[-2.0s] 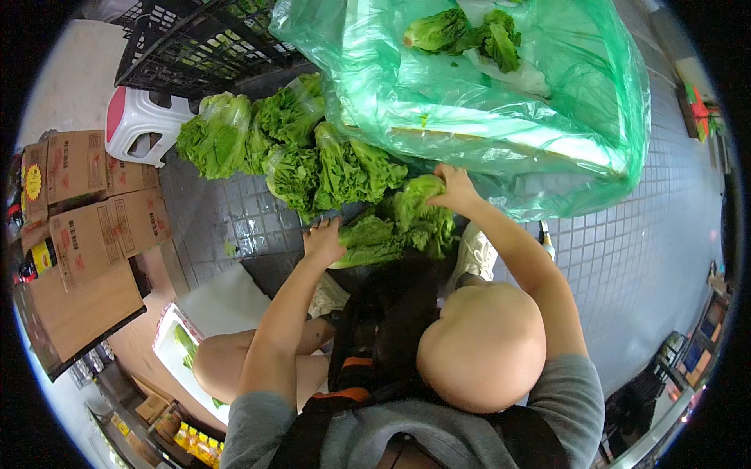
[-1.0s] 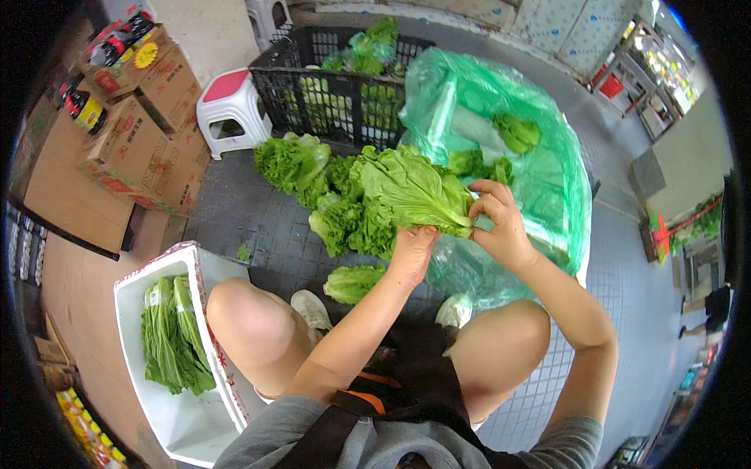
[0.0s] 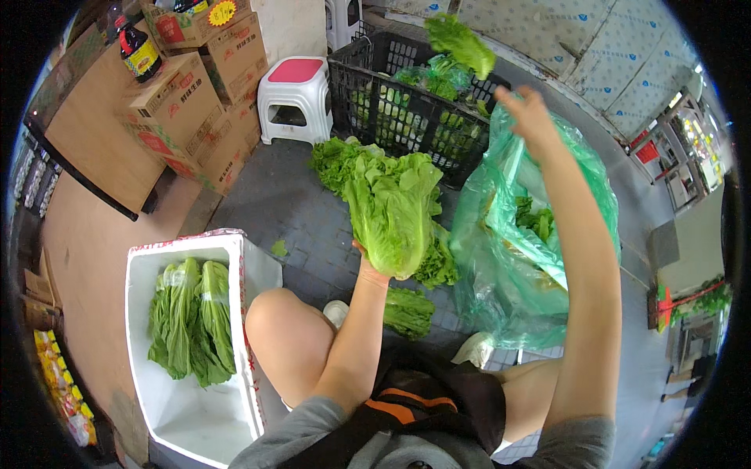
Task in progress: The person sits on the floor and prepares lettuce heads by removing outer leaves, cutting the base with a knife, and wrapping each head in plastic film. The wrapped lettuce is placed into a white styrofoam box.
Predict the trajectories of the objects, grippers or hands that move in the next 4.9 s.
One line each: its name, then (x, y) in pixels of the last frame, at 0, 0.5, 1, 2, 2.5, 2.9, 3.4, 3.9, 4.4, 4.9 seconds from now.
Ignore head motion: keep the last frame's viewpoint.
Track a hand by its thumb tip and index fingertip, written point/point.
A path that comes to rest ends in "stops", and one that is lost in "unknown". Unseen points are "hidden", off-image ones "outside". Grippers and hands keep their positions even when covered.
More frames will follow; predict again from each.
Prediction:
large romaine lettuce bunch: (393, 213) (427, 222) (447, 269) (439, 257) (450, 255) (463, 259) (512, 260) (518, 224) (513, 229) (503, 225)
left hand: (353, 240)/(383, 192) (395, 233)/(399, 231) (381, 332)/(397, 299) (402, 264)/(404, 251) (442, 265)/(416, 246) (455, 277)/(427, 252) (482, 288)/(524, 292) (500, 257)/(547, 211) (497, 254)/(519, 205) (492, 240)/(512, 190)
right hand: (491, 94)/(510, 97) (456, 241)/(453, 236) (474, 290)/(456, 284) (480, 275)/(462, 262) (484, 273)/(466, 263) (497, 277)/(478, 265) (534, 278)/(515, 265) (541, 197)/(514, 211) (529, 172)/(511, 205) (520, 385)/(525, 378)

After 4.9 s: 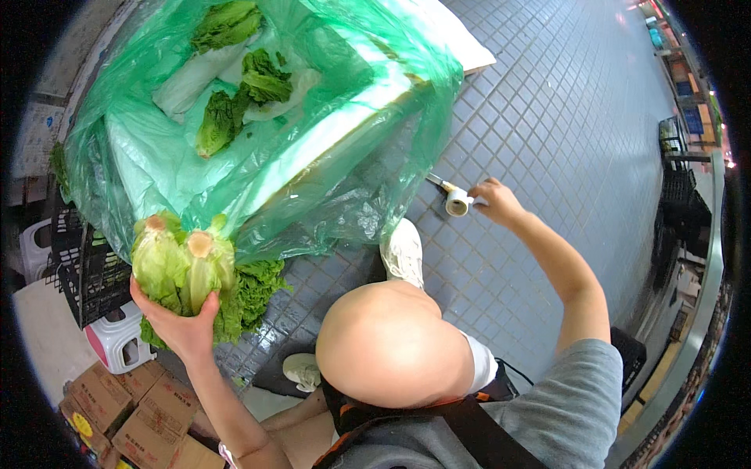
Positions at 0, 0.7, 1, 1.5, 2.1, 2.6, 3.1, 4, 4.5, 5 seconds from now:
large romaine lettuce bunch: (184, 272) (187, 260) (188, 258) (181, 263) (202, 260) (195, 253) (172, 330) (332, 418) (386, 423) (379, 411)
roll of plastic film: (458, 203) (434, 297) outside (181, 360) (200, 251) hidden hidden hidden (318, 359) (303, 418)
left hand: (205, 290)/(133, 269) (212, 283)/(138, 262) (217, 274)/(140, 257) (225, 273)/(140, 263) (227, 260)/(151, 252) (219, 266)/(149, 238) (187, 344)/(124, 312) (295, 437)/(287, 369) (386, 435)/(352, 375) (374, 418)/(340, 379)
right hand: (476, 208)/(471, 197) (459, 304)/(456, 306) outside (158, 370)/(142, 335) (168, 281)/(161, 235) (251, 255)/(255, 231) (216, 341)/(220, 307) (311, 357)/(279, 330) (299, 365)/(305, 354) (282, 419)/(281, 405)

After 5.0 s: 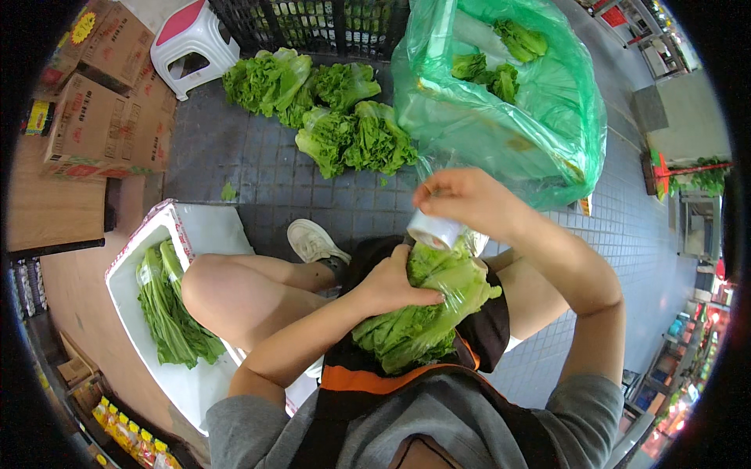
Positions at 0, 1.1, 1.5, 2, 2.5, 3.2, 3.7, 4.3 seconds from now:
large romaine lettuce bunch: (428, 303) (373, 265) (380, 254) (365, 228) hidden hidden (336, 151) (315, 130)
roll of plastic film: (434, 230) (484, 227) (453, 233) (437, 209) (421, 211) (420, 187) (551, 163) (511, 225)
left hand: (438, 298)/(412, 255) (365, 250)/(383, 219) (353, 223)/(353, 195) (335, 222)/(360, 193) unknown
right hand: (425, 211)/(419, 206) (481, 247)/(464, 215) (441, 229)/(426, 212) (432, 217)/(426, 192) (405, 204)/(407, 196) (428, 182)/(435, 182) (552, 175)/(553, 151) (532, 222)/(531, 225)

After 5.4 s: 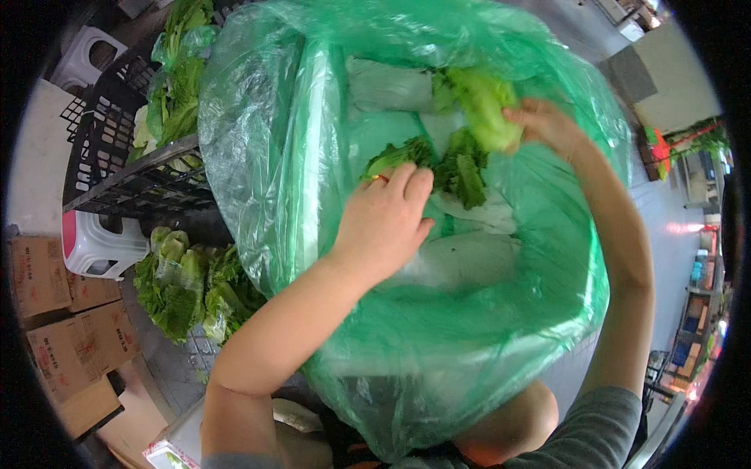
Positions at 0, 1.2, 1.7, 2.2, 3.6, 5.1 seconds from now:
small romaine lettuce bunch: (483, 106) (414, 272) (475, 267) outside hidden hidden
small lettuce head: (466, 168) (477, 157) (596, 238) hidden hidden hidden
foam box with green plastic liner: (411, 205) (411, 205) (411, 205) (411, 205) (436, 188) (436, 209)
small dark green lettuce head: hidden hidden hidden hidden (492, 91) (413, 195)
left hand: (424, 221)/(423, 182) (388, 295)/(422, 247) (492, 309)/(405, 108) outside/(201, 397) unknown
right hand: (504, 113)/(503, 113) (490, 173)/(484, 127) (638, 254)/(602, 207) outside/(317, 445) (604, 43)/(596, 49) (407, 202)/(417, 205)

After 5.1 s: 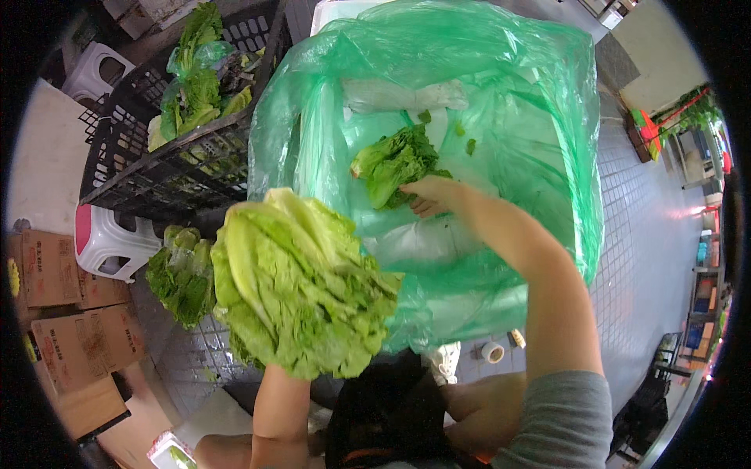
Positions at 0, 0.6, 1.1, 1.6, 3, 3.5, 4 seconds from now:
small romaine lettuce bunch: hidden hidden hidden hidden (277, 442) (296, 439) (324, 451)
roll of plastic film: (492, 352) (492, 352) (507, 348) hidden hidden hidden outside
small dark green lettuce head: (405, 182) (439, 203) (439, 203) (439, 203) hidden hidden hidden
right hand: (399, 187)/(410, 192) (517, 364)/(522, 356) (499, 361)/(509, 354) unknown

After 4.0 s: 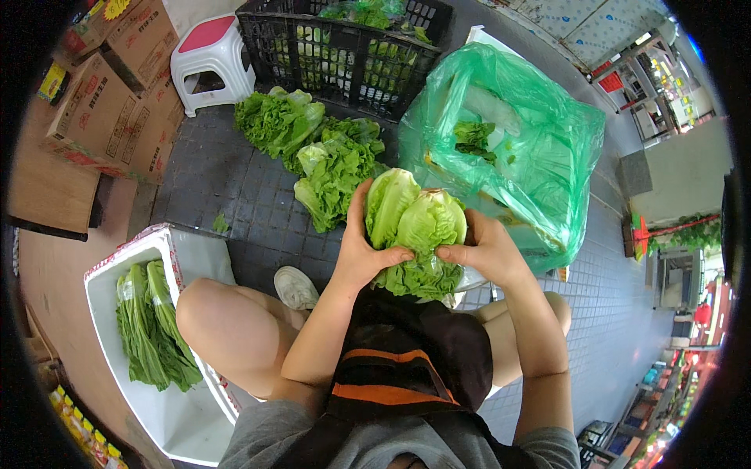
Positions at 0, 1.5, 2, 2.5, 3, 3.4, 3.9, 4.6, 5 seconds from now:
small romaine lettuce bunch: (414, 232) (405, 242) (409, 329) (371, 292) (384, 287) (381, 267) (376, 281) (352, 296) (285, 202)
roll of plastic film: (469, 279) (497, 263) (382, 250) (392, 282) (429, 292) (417, 278) (419, 264) hidden hidden
left hand: (412, 255)/(372, 181) (395, 239)/(377, 203) (403, 344)/(411, 274) (382, 293)/(351, 251) (365, 276)/(367, 241) (377, 265)/(364, 232) (338, 259)/(368, 223) (306, 259)/(339, 234) (263, 197)/(254, 189)
right hand: (439, 252)/(447, 223) (486, 284)/(477, 237) (394, 249)/(382, 233) (394, 286)/(378, 261) (410, 286)/(398, 244) (398, 264)/(406, 243) (410, 257)/(410, 246) (363, 281)/(361, 280) (391, 294)/(397, 280)

